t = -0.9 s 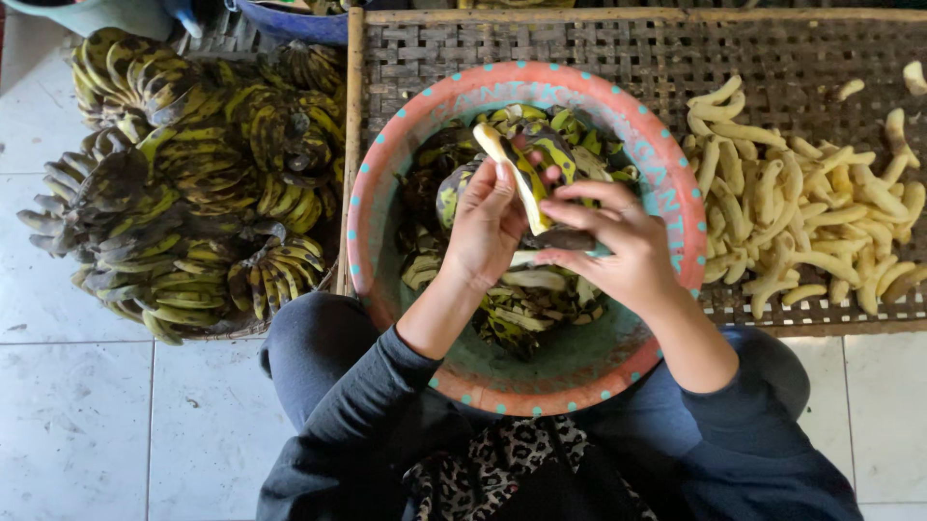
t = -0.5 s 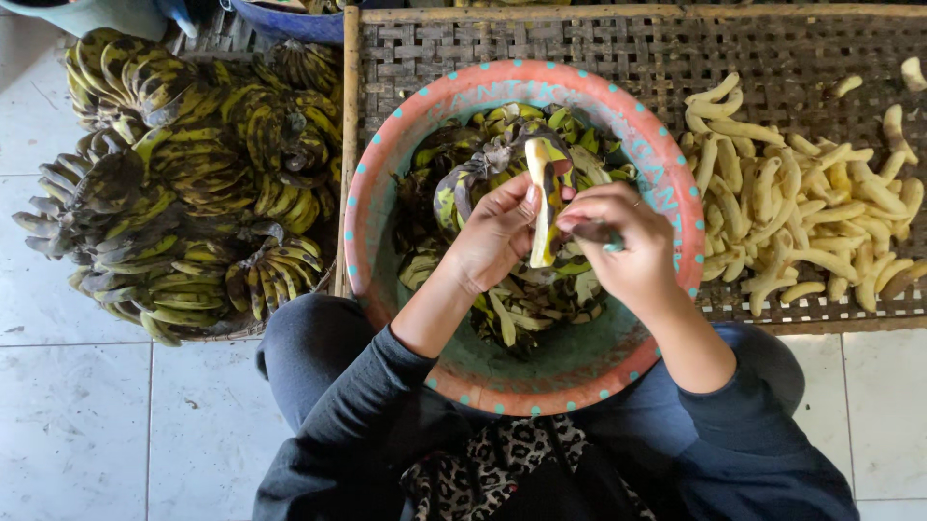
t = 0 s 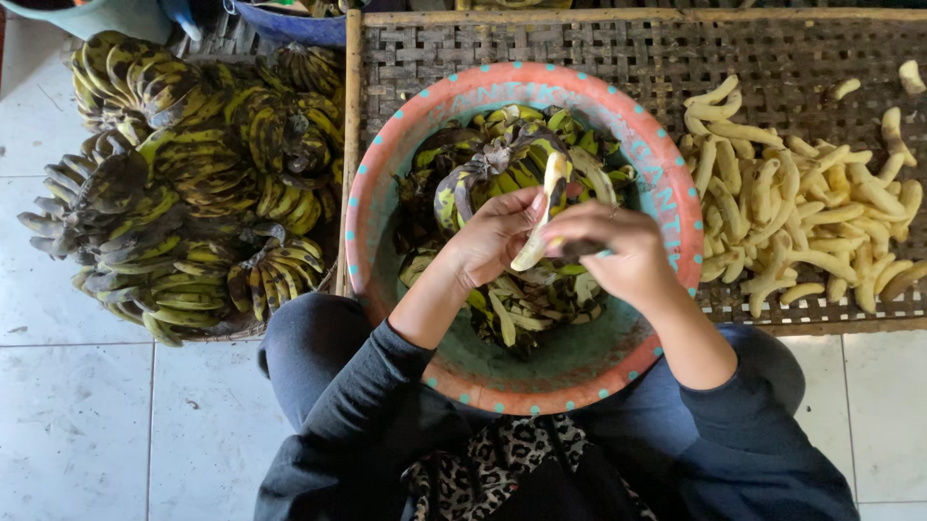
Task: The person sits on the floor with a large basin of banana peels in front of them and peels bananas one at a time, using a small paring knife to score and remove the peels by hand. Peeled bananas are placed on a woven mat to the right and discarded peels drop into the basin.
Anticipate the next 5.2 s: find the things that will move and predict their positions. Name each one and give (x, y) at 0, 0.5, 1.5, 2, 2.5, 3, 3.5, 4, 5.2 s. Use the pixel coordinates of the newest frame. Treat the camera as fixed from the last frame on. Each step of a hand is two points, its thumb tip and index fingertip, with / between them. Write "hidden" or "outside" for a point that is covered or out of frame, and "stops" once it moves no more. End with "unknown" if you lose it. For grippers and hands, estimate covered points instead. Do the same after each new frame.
paring knife with turquoise handle: (579, 247) (613, 188) (704, 103) (588, 166) (580, 175) (611, 184) (553, 214) (619, 157) (631, 177)
small banana: (545, 211) (568, 207) hidden hidden hidden hidden hidden hidden hidden
small banana: hidden hidden (507, 111) (560, 174) (544, 188) (504, 150) (508, 148) (540, 178) (558, 203)
left hand: (538, 208)/(563, 194) (539, 180)/(564, 161) (520, 135)/(492, 119) (548, 196)/(529, 168) (513, 184)/(540, 156) (512, 156)/(520, 137) (509, 159)/(527, 151) (536, 209)/(541, 214) (583, 223)/(564, 195)
right hand: (554, 240)/(546, 235) (580, 204)/(580, 208) (702, 123)/(732, 91) (592, 194)/(604, 147) (599, 176)/(585, 177) (597, 196)/(619, 167) (571, 223)/(559, 182) (637, 180)/(631, 153) (589, 184)/(585, 187)

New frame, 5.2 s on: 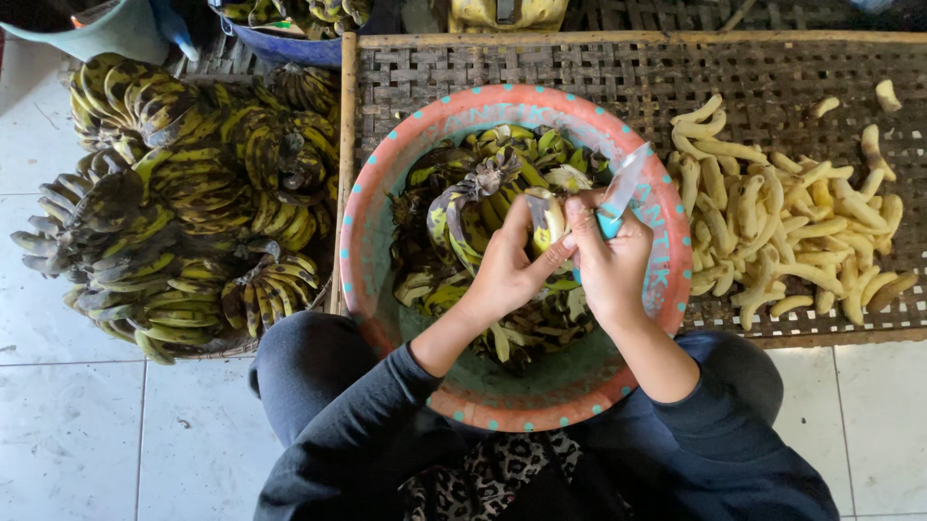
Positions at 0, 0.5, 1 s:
paring knife with turquoise handle: (617, 197) (578, 196) (540, 228)
small banana: (547, 221) (469, 175) (508, 201)
left hand: (572, 241)/(553, 213) (460, 174)/(461, 159) (496, 184)/(513, 178)
right hand: (577, 203)/(574, 206) (544, 222)/(555, 181) (543, 216)/(545, 200)

